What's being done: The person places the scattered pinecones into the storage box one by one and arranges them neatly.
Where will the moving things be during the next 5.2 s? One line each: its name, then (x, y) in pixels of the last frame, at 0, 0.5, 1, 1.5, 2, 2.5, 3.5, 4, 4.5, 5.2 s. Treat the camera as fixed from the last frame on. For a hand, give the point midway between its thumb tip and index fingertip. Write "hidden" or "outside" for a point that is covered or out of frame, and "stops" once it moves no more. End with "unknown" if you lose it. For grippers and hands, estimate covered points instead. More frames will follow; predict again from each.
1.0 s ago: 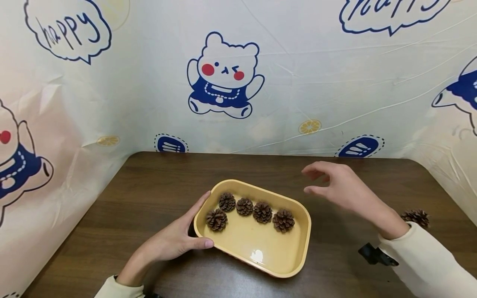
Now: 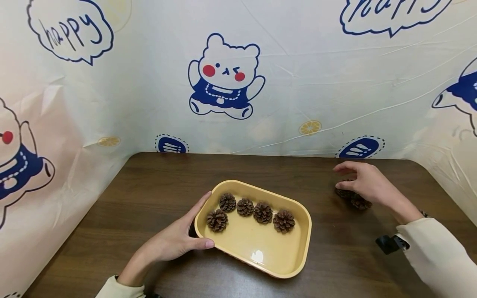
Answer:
brown pinecone: (344, 190) (344, 189) (345, 188) (344, 187) (342, 189) (341, 186) (338, 179) (331, 179) (326, 178) (308, 180)
right hand: (328, 179) (332, 182) (335, 185) (336, 186) (337, 186) (335, 183) (328, 176) (323, 176) (317, 176) (302, 179)

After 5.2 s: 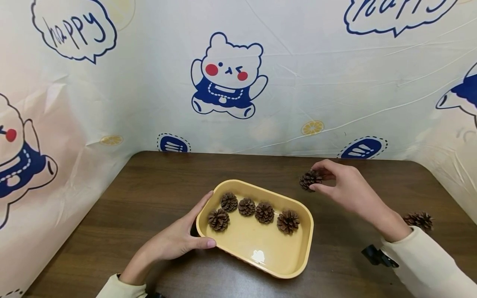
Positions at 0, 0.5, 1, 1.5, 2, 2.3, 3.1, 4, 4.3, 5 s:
brown pinecone: (311, 180) (290, 191) (269, 205) (254, 215) (249, 218) (246, 218) (240, 220) (238, 224) stops
right hand: (304, 180) (284, 190) (263, 204) (246, 215) (241, 217) (238, 218) (231, 219) (230, 223) stops

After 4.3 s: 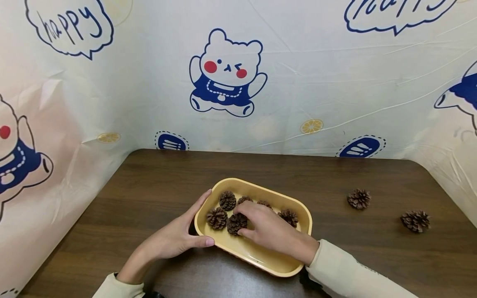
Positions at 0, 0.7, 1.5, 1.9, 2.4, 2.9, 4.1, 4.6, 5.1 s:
right hand: (229, 223) (227, 223) (229, 222) (229, 222) (230, 222) (230, 222) (230, 223) (230, 223) (238, 219)

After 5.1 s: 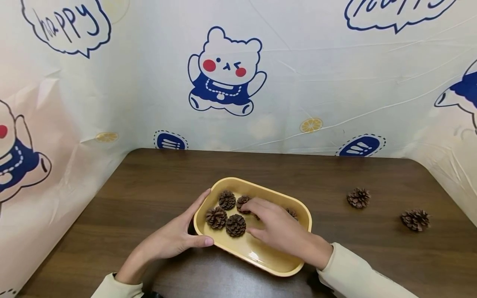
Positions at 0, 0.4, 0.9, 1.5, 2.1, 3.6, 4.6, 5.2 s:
right hand: (237, 219) (249, 215) (266, 209) (284, 203) (303, 197) (346, 188) (350, 194) (353, 196)

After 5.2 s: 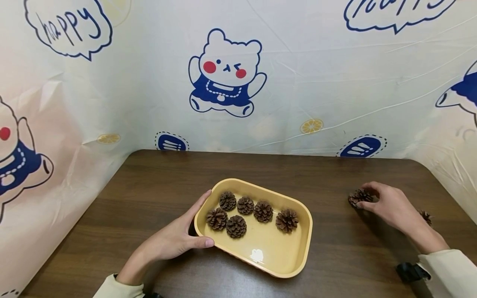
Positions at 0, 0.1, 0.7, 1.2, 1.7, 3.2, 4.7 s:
brown pinecone: (360, 199) (360, 199) (360, 199) (359, 198) (358, 195) (333, 197) (289, 222)
right hand: (354, 196) (355, 196) (355, 195) (354, 195) (350, 193) (324, 196) (280, 222)

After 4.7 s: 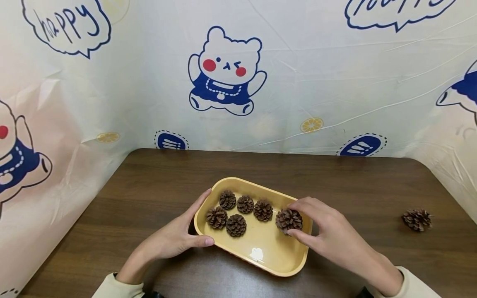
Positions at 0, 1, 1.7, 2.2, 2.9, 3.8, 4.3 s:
brown pinecone: (289, 221) (272, 231) (264, 231) (261, 231) stops
right hand: (280, 221) (262, 230) (254, 230) (250, 229) stops

